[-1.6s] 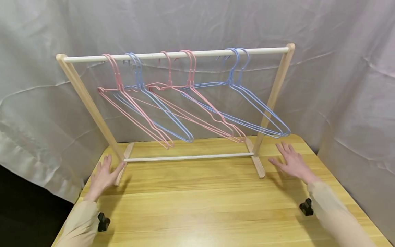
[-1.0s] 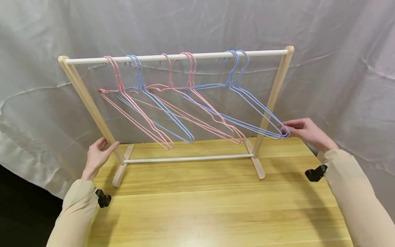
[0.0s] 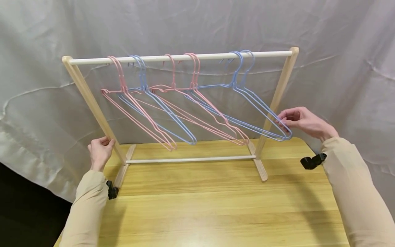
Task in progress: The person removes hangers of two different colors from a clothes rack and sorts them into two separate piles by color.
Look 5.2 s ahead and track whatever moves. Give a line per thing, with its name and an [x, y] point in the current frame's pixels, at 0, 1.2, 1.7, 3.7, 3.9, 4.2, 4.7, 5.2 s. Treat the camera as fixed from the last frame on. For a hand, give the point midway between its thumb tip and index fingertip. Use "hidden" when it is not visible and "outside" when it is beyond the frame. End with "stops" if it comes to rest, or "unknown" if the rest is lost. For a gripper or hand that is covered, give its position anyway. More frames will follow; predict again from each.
blue wire hanger: [248, 105] [268, 104] [297, 118] [291, 170] [290, 172] stops
right hand: [280, 124] [294, 141] [308, 163] [311, 196] [310, 197] [304, 173] [281, 124] [276, 124]

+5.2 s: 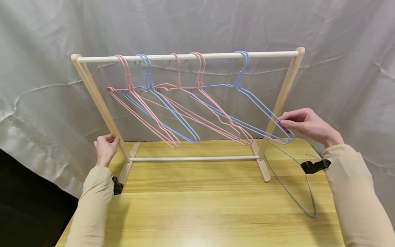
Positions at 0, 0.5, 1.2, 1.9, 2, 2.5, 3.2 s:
blue wire hanger: [244, 105] [253, 105] [256, 99] [261, 88] [261, 88] [266, 82] [286, 108]
right hand: [281, 124] [288, 130] [284, 132] [281, 129] [281, 129] [282, 127] [296, 152]

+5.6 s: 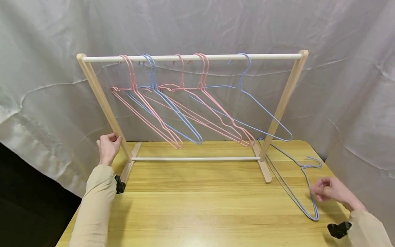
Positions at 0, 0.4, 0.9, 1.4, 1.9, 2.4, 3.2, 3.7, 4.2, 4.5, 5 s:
blue wire hanger: [243, 106] [243, 106] [238, 107] [240, 106] [249, 100] [250, 98] [258, 93] [269, 104] [295, 122] [311, 128] [317, 136]
right hand: [313, 189] [295, 138] [280, 135] [279, 137] [278, 141] [276, 143] [277, 144] [284, 155] [299, 174] [307, 182] [316, 191]

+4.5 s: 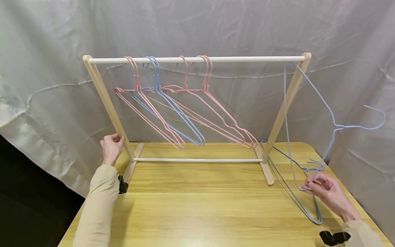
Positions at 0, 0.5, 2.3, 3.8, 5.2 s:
blue wire hanger: [314, 130] [320, 139] [296, 177] stops
pink wire hanger: [209, 109] [209, 109] [209, 109] [217, 111] [223, 101]
right hand: [309, 185] [319, 194] [317, 206] [246, 130] [244, 131]

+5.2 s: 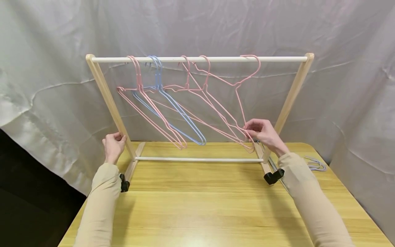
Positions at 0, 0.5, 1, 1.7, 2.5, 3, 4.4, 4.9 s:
pink wire hanger: [225, 102] [226, 104] [222, 128] [210, 165] [195, 188] [188, 197] stops
right hand: [246, 131] [247, 136] [244, 154] [236, 183] [225, 199] [222, 202] [237, 125] [232, 130]

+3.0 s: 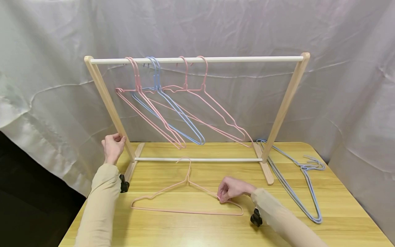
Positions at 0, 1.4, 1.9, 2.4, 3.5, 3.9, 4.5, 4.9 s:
pink wire hanger: [205, 109] [205, 109] [201, 110] [203, 109] [206, 104] [205, 102] [205, 100] [207, 98]
right hand: [221, 201] [235, 124] [231, 129] [231, 132] stops

